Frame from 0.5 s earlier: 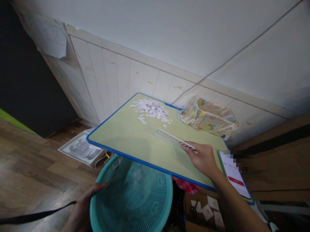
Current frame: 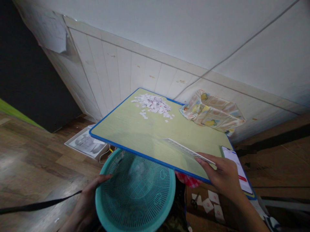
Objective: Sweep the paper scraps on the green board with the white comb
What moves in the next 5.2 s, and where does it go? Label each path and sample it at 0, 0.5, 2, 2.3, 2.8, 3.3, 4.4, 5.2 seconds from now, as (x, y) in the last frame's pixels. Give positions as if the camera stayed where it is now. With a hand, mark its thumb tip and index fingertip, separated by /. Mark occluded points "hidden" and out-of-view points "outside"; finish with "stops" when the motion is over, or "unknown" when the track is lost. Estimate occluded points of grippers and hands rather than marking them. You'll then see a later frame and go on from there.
white comb: (190, 152) (187, 160) (182, 166) (180, 169) (181, 148) (180, 157) (175, 157) (175, 138)
right hand: (199, 160)/(194, 156) (198, 166)/(192, 163) (195, 172)/(187, 170) (196, 173)/(186, 171) (192, 155)/(187, 153) (193, 162)/(188, 161) (186, 161)/(179, 161) (184, 144)/(180, 142)

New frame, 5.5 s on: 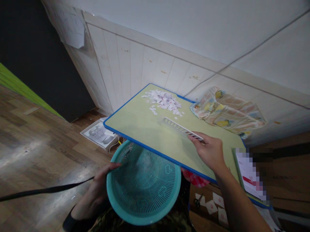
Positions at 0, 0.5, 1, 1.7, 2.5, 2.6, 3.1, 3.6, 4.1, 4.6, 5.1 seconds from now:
white comb: (181, 130) (180, 136) (184, 143) (179, 145) (177, 135) (176, 136) (173, 148) (173, 152) (177, 121) (181, 130) (187, 136)
left hand: (124, 166)/(125, 166) (123, 166)/(123, 164) (122, 166)/(124, 164) (121, 165)/(123, 166) (119, 164)/(120, 164) (119, 164)/(120, 164) (119, 164)/(121, 164) (120, 165)/(121, 163) (122, 165)/(122, 160) (121, 165)/(120, 164) (122, 165)/(121, 164)
right hand: (193, 137)/(188, 135) (191, 141)/(186, 139) (195, 148)/(190, 147) (191, 151)/(186, 150) (187, 140)/(183, 138) (186, 142)/(181, 140) (185, 152)/(178, 152) (186, 155)/(179, 156) (187, 125)/(183, 123) (191, 135)/(186, 133) (197, 144)/(193, 142)

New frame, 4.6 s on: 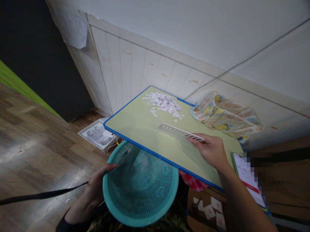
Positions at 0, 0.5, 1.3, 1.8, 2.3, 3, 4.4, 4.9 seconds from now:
white comb: (181, 133) (187, 139) (189, 150) (189, 161) (189, 157) (187, 143) (181, 130) (182, 137)
right hand: (190, 138)/(186, 136) (197, 147)/(193, 145) (199, 158)/(194, 156) (201, 167)/(195, 165) (199, 164)/(193, 163) (195, 149)/(191, 147) (190, 136)/(187, 133) (191, 143)/(187, 141)

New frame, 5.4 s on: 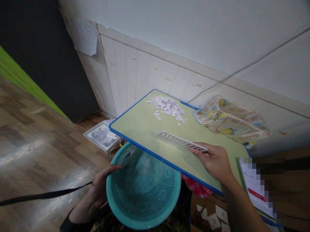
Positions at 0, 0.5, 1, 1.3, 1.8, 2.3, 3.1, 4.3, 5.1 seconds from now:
white comb: (181, 142) (177, 140) (178, 147) (178, 151) (176, 144) (176, 138) (177, 155) (186, 120) (197, 129)
right hand: (191, 148)/(187, 146) (187, 146)/(182, 145) (189, 152)/(185, 151) (190, 155)/(185, 155) (187, 151)/(182, 150) (186, 143)/(181, 141) (189, 160)/(185, 160) (196, 123)/(194, 123) (206, 133)/(203, 132)

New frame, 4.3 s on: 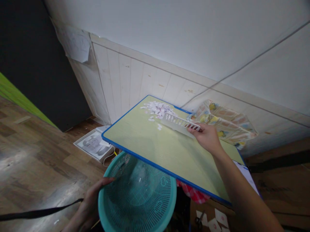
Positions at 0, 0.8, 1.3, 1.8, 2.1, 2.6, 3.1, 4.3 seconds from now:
white comb: (180, 125) (191, 134) (199, 132) (191, 130) (201, 131) (192, 128) (193, 127) (181, 123)
left hand: (118, 180)/(119, 179) (120, 181)/(120, 180) (120, 181)/(122, 177) (119, 181)/(121, 176) (118, 181)/(122, 176) (118, 181)/(121, 171) stops
right hand: (189, 128)/(188, 128) (199, 138)/(197, 137) (209, 136)/(207, 136) (201, 136)/(199, 136) (210, 135)/(209, 136) (202, 132)/(200, 132) (202, 131)/(200, 132) (189, 125)/(190, 128)

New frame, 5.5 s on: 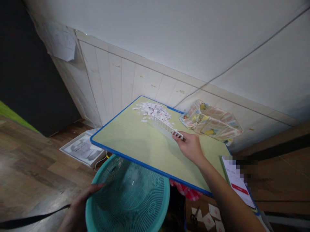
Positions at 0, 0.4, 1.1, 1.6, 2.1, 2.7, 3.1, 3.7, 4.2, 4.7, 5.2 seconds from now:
white comb: (167, 129) (163, 129) (162, 159) (163, 167) (163, 172) (162, 122) (162, 119) (179, 126) (156, 115) (158, 120) hidden
left hand: (108, 186)/(111, 174) (107, 186)/(112, 177) (108, 187)/(106, 185) (108, 187)/(110, 186) (108, 187)/(109, 186) (110, 186)/(112, 186) (110, 188)/(108, 188) (110, 188)/(110, 188) (109, 186)/(105, 187) (108, 186)/(106, 187) (109, 187)/(111, 186)
right hand: (175, 137)/(172, 137) (171, 135)/(167, 133) (173, 162)/(165, 161) (176, 170)/(167, 169) (177, 175)/(168, 176) (169, 126)/(168, 127) (171, 123)/(171, 126) (188, 127)/(190, 131) (164, 117)/(165, 120) (167, 121)/(167, 123) unknown

